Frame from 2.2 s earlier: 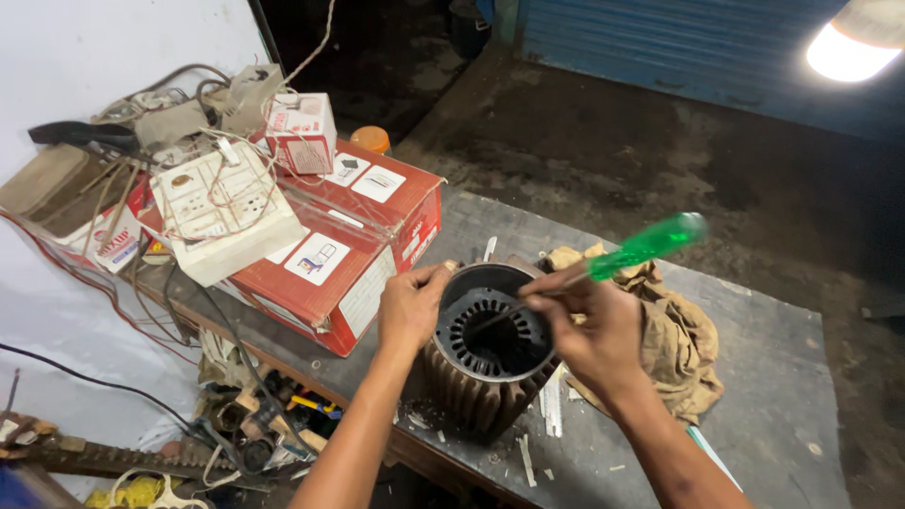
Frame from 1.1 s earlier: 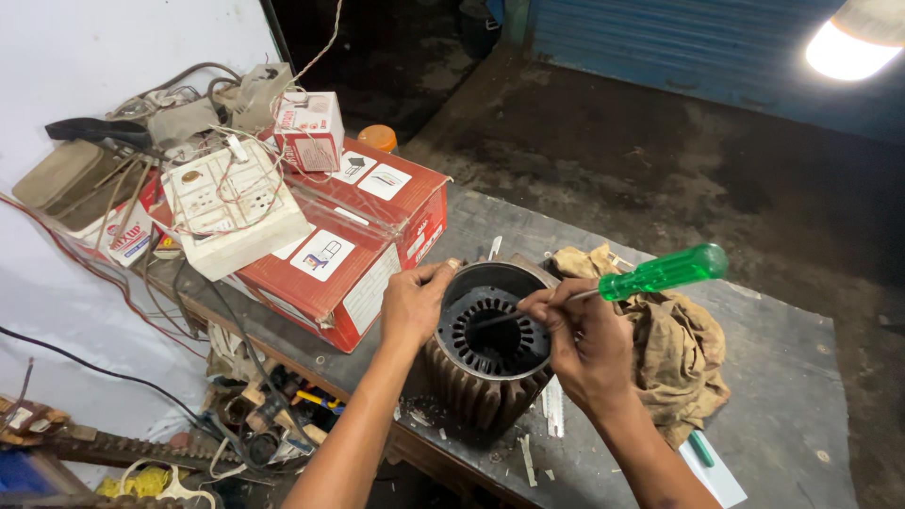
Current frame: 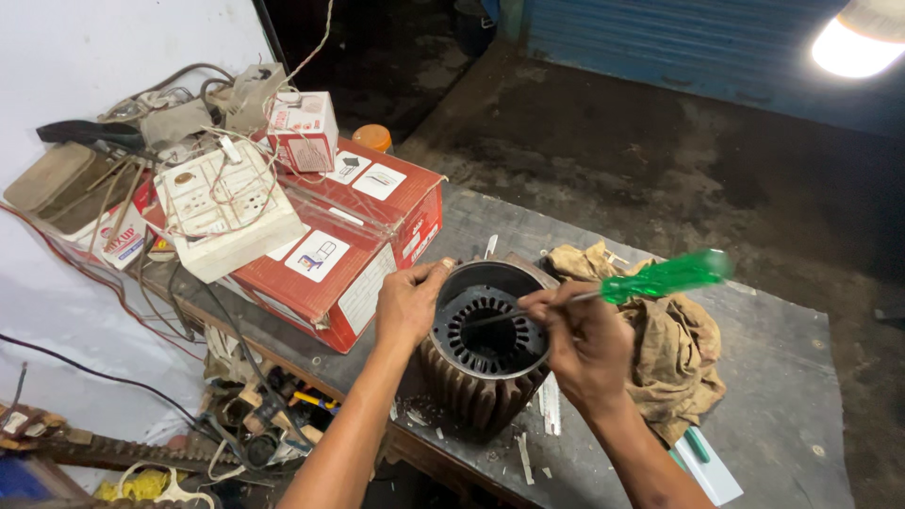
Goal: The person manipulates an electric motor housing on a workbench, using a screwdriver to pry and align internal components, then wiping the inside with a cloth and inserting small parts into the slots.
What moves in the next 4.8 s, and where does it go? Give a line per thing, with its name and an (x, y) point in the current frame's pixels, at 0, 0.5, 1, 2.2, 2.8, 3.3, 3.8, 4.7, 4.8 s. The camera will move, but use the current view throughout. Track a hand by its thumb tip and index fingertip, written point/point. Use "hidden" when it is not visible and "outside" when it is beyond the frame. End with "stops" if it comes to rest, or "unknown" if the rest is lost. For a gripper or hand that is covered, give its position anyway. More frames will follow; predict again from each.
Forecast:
green-handled screwdriver: (590, 296) (601, 309) (595, 297) (551, 316) (569, 312) (560, 309) (601, 281) (662, 292) (638, 286)
right hand: (546, 307)/(555, 296) (550, 307)/(565, 303) (549, 299)/(560, 293) (526, 322)/(525, 317) (537, 316)/(542, 313) (530, 315)/(537, 310) (552, 295)/(562, 283) (581, 292)/(597, 286) (569, 290)/(579, 285)

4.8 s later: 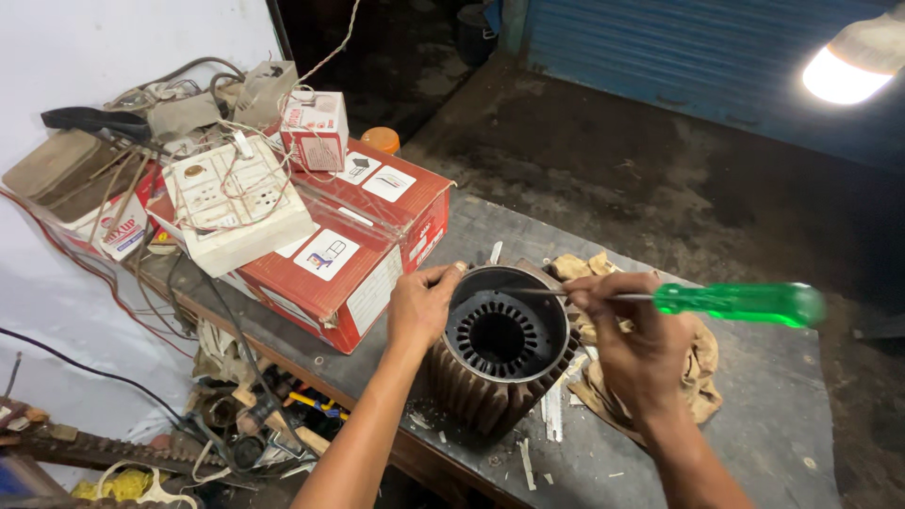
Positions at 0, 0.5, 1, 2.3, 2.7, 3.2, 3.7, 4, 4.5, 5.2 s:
finned metal motor housing: (499, 348) (500, 348) (506, 346) (509, 366) (509, 366) (509, 366) (501, 362) stops
green-handled screwdriver: (646, 297) (749, 300) (593, 344) (590, 385) stops
dirty tan cloth rag: (629, 346) (629, 346) (629, 346) (594, 202) (613, 230) (525, 267) (484, 317) (492, 309) (483, 301) (499, 294)
left hand: (461, 265)/(456, 271) (462, 266)/(458, 270) (463, 262)/(456, 268) (576, 174)/(583, 148) (585, 203)/(610, 181) (448, 240)/(463, 221) (466, 282)/(474, 258) (466, 277)/(476, 257) (455, 263)/(473, 257) (446, 258)/(461, 267)
right hand: (582, 298)/(594, 293) (662, 311)/(686, 309) (584, 321)/(588, 311) (647, 192)/(689, 102) (729, 211)/(598, 216) (588, 292)/(561, 241) (525, 331)/(507, 299) (521, 324)/(534, 310) (478, 310)/(499, 300) (542, 306)/(497, 284)

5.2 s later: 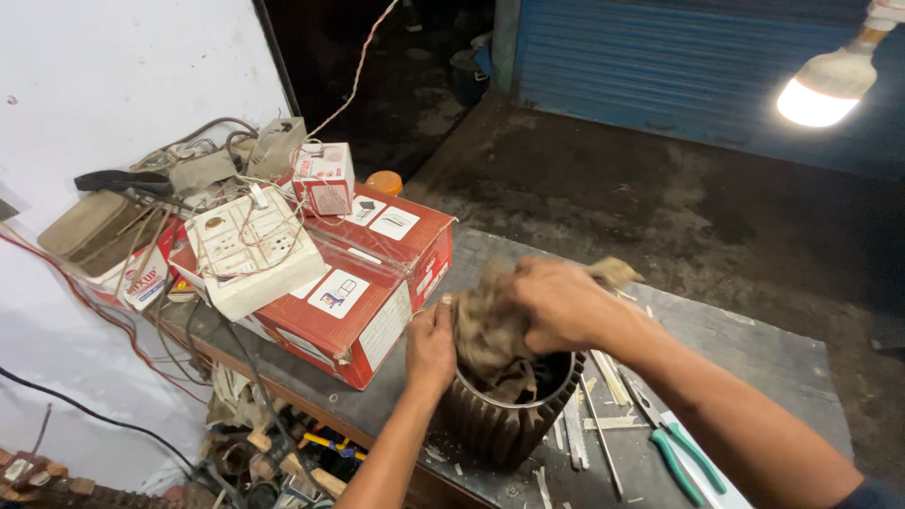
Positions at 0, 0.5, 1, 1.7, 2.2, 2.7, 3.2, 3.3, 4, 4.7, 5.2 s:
dirty tan cloth rag: (498, 328) (490, 343) (516, 297) (510, 232) (525, 319) (517, 369) (482, 293) (488, 315) (532, 377) (493, 369) (523, 349)
left hand: (446, 296)/(461, 303) (459, 306)/(465, 295) (458, 298)/(464, 288) (494, 250)/(473, 200) (451, 316)/(462, 287) (467, 299)/(462, 288) (457, 307)/(461, 297) (441, 305)/(458, 293) (471, 323)/(469, 294) (468, 302)/(467, 295) (467, 304)/(466, 296)
right hand: (539, 336)/(496, 318) (527, 362)/(509, 335) (524, 270)/(542, 266) (594, 253)/(558, 205) (529, 310)/(536, 273) (539, 372)/(506, 365) (526, 300)/(490, 240) (544, 319)/(492, 284) (505, 337)/(524, 337) (497, 376)/(495, 357) (534, 354)/(525, 343)

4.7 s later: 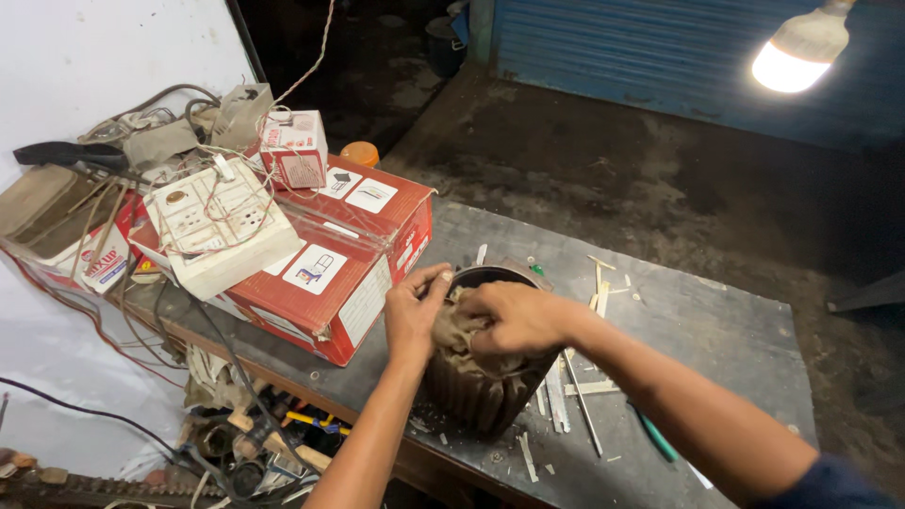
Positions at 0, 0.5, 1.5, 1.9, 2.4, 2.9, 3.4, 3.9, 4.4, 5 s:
dirty tan cloth rag: (474, 339) (504, 318) (549, 319) (474, 312) (516, 310) (477, 314) (574, 293) (498, 348) (483, 289) (526, 344)
left hand: (448, 274)/(447, 267) (447, 276)/(446, 269) (448, 281)/(446, 268) (421, 268)/(433, 285) (417, 266)/(442, 271) (442, 271)/(443, 271) (440, 271)/(445, 267) (434, 272)/(442, 270) (439, 276)/(445, 274) (452, 279)/(446, 269)
right hand: (477, 345)/(476, 327) (514, 323)/(505, 313) (528, 274)/(539, 269) (461, 312)/(493, 304) (549, 309)/(529, 299) (504, 322)/(503, 305) (561, 241)/(575, 240) (482, 355)/(485, 339) (529, 296)/(501, 284) (499, 317)/(512, 305)

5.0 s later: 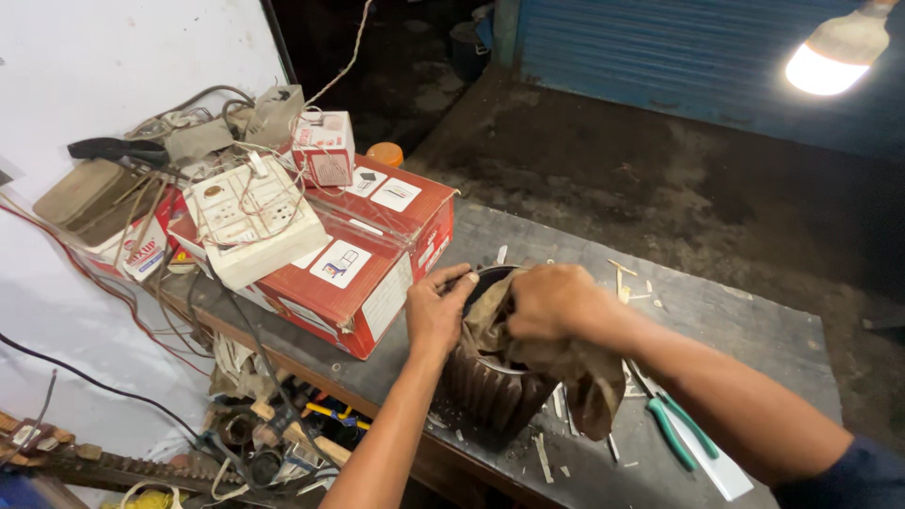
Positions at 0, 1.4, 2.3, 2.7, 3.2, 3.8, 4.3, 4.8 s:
finned metal motor housing: (501, 365) (523, 372) (513, 363) (513, 362) (576, 402) (568, 441) (568, 399) (562, 415)
dirty tan cloth rag: (544, 346) (693, 352) stops
left hand: (472, 280)/(466, 270) (480, 310)/(477, 279) (471, 311)/(482, 275) (475, 312)/(486, 275) (567, 367)/(608, 334) (545, 410)/(594, 380) (553, 365)/(593, 331) (582, 367)/(595, 342)
right hand: (518, 319)/(531, 307) (557, 298)/(556, 278) (552, 292)/(549, 285) (561, 299)/(560, 289) (660, 385)/(656, 375) (614, 397)/(620, 371) (647, 343)/(618, 338) (657, 381)/(647, 341)

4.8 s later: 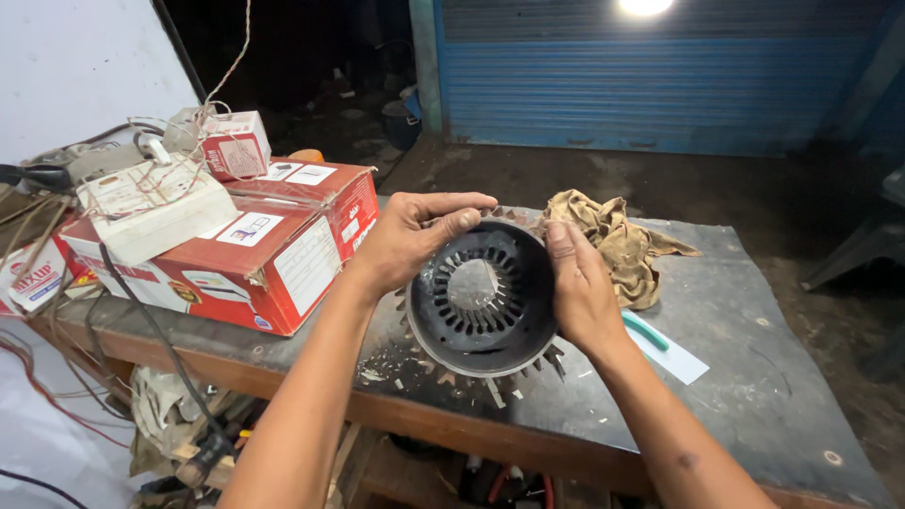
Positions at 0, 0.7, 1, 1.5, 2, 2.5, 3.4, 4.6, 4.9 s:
green-handled screwdriver: (554, 362) (554, 362) (554, 362) (554, 362) hidden hidden hidden (761, 175) (732, 222)
left hand: (479, 217)/(493, 203) (476, 210)/(494, 203) (480, 212)/(494, 199) (487, 217)/(502, 205) (491, 222)/(507, 208) (496, 224)/(518, 205) (502, 222)/(511, 210) (505, 228)/(510, 207) (501, 236)/(508, 204)
right hand: (557, 225)/(553, 216) (558, 231)/(550, 225) (558, 225)/(558, 218) (519, 315)/(508, 299) (502, 321)/(494, 321) (511, 319)/(503, 314) (595, 258)/(589, 250) (737, 192)/(735, 176) (662, 233)/(681, 231)

